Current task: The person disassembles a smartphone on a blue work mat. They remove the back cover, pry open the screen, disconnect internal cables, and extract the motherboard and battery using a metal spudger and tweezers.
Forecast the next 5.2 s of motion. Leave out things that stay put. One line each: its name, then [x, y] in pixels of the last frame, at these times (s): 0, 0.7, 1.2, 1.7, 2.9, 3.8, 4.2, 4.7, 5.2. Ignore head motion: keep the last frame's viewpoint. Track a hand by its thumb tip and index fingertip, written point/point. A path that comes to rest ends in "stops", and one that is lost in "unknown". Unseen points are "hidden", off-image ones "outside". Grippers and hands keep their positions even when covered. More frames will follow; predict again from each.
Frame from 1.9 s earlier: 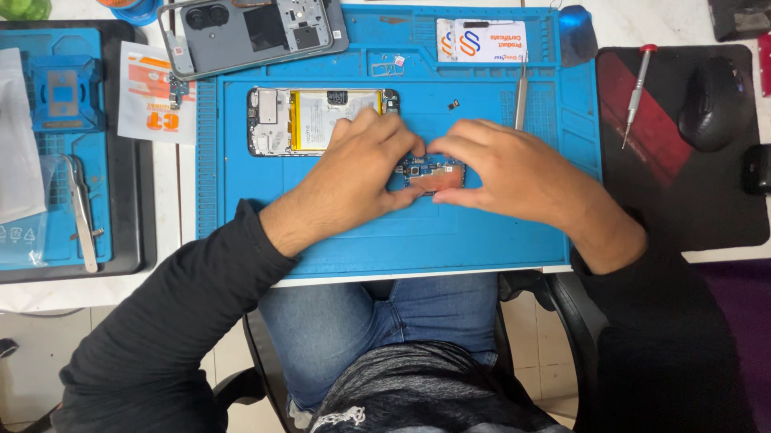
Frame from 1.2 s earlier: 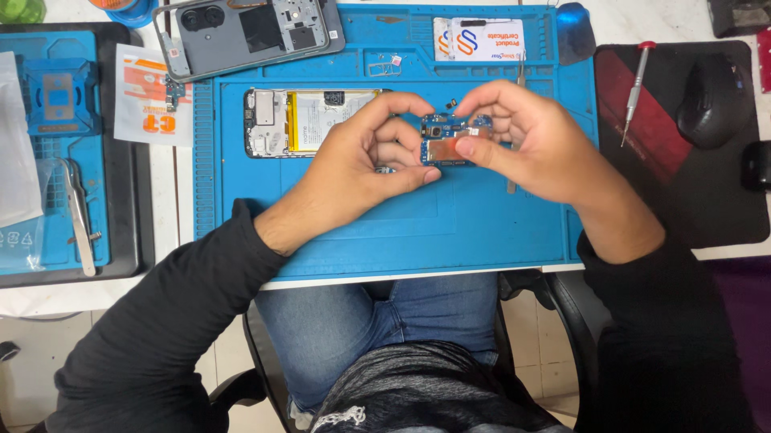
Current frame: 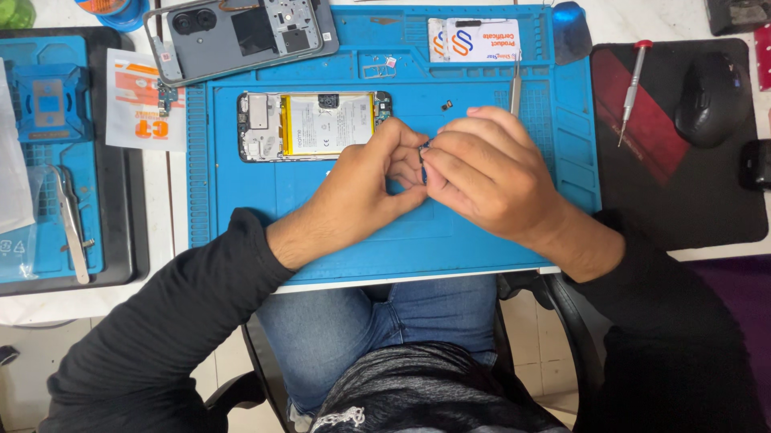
blue motherboard with copper shield: [425, 164] [444, 152] [441, 136] [433, 122] [412, 96] [435, 124] [435, 123] [437, 160] [421, 128]
left hand: [425, 191]/[419, 150] [430, 187]/[426, 139] [417, 169]/[411, 117] [407, 153]/[398, 100] [385, 128]/[374, 74] [405, 160]/[397, 98] [401, 159]/[396, 96] [419, 162]/[443, 118] [379, 106]/[417, 100]
right hand: [426, 165]/[429, 154] [453, 132]/[459, 123] [483, 104]/[477, 97] [468, 122]/[474, 105] [470, 105]/[470, 78] [450, 145]/[467, 95] [448, 147]/[466, 96] [421, 184]/[432, 133] [441, 156]/[463, 92]

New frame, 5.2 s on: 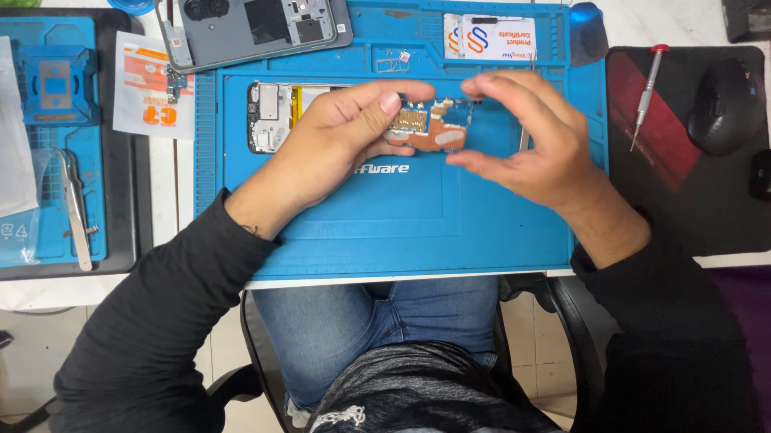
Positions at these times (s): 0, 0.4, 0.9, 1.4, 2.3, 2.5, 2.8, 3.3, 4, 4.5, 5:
blue motherboard with copper shield: [431, 125] [430, 127] [435, 128] [461, 82] [337, 113] [335, 117] [333, 116] hidden hidden hidden hidden
left hand: [391, 102]/[429, 97] [390, 100]/[432, 103] [391, 103]/[422, 89] [362, 158]/[374, 66] [337, 129]/[353, 69] [340, 132]/[354, 83] [342, 125]/[351, 81] [387, 123]/[393, 105] [368, 128]/[379, 117] [351, 104]/[361, 94] [369, 108]/[377, 100]
right hand: [450, 155]/[476, 91] [455, 154]/[471, 95] [458, 151]/[477, 92] [481, 108]/[502, 53] [356, 139]/[354, 85] [378, 138]/[374, 70] [478, 113]/[481, 63] [465, 110]/[465, 99] unknown

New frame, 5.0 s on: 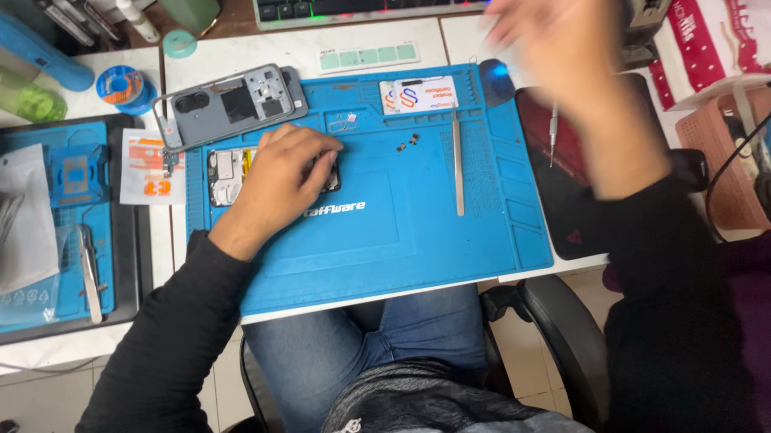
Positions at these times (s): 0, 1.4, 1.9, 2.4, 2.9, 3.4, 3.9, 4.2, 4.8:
small black camera module: [401, 147] [378, 162] [373, 158] [363, 158] [384, 176] stops
thin white cleaning swab: [496, 34] [392, 138] [394, 135] [421, 136] [429, 152] [420, 160] [422, 161] [418, 162] [416, 165]
left hand: [332, 160]/[339, 153] [376, 173]/[377, 161] [365, 160]/[369, 153] [354, 158]/[366, 148] [376, 176]/[388, 170] stops
right hand: [522, 11]/[498, 15] [386, 166]/[388, 159] [381, 172]/[382, 151] [418, 159]/[403, 130] [425, 158]/[428, 136] [419, 164]/[420, 151] [417, 164]/[418, 150] [414, 163]/[418, 152] [409, 165]/[410, 158]

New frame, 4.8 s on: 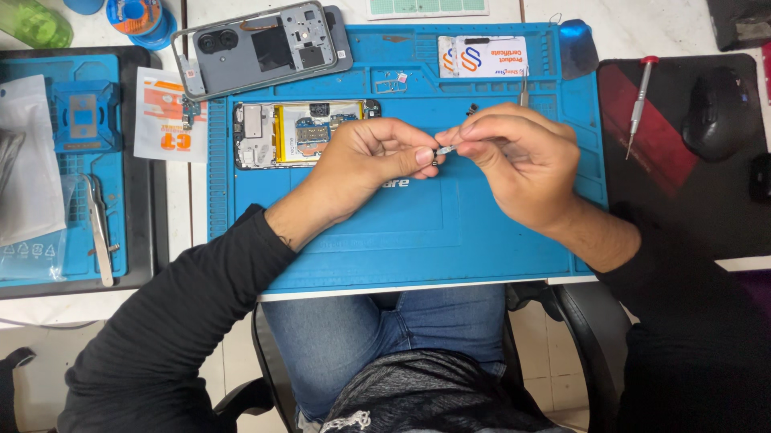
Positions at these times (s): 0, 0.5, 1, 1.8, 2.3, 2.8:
thin white cleaning swab: [470, 143] [471, 141] [478, 132] [440, 140] [433, 139] [440, 142]
left hand: [423, 154]/[432, 147] [422, 152]/[431, 146] [418, 152]/[428, 146] [413, 141]/[427, 135] [409, 138]/[423, 133] [415, 143]/[427, 138]
right hand: [462, 142]/[464, 135] [468, 136]/[469, 123] [487, 129]/[486, 117] [460, 154]/[463, 154] [448, 166]/[441, 167] [451, 168]/[455, 162]

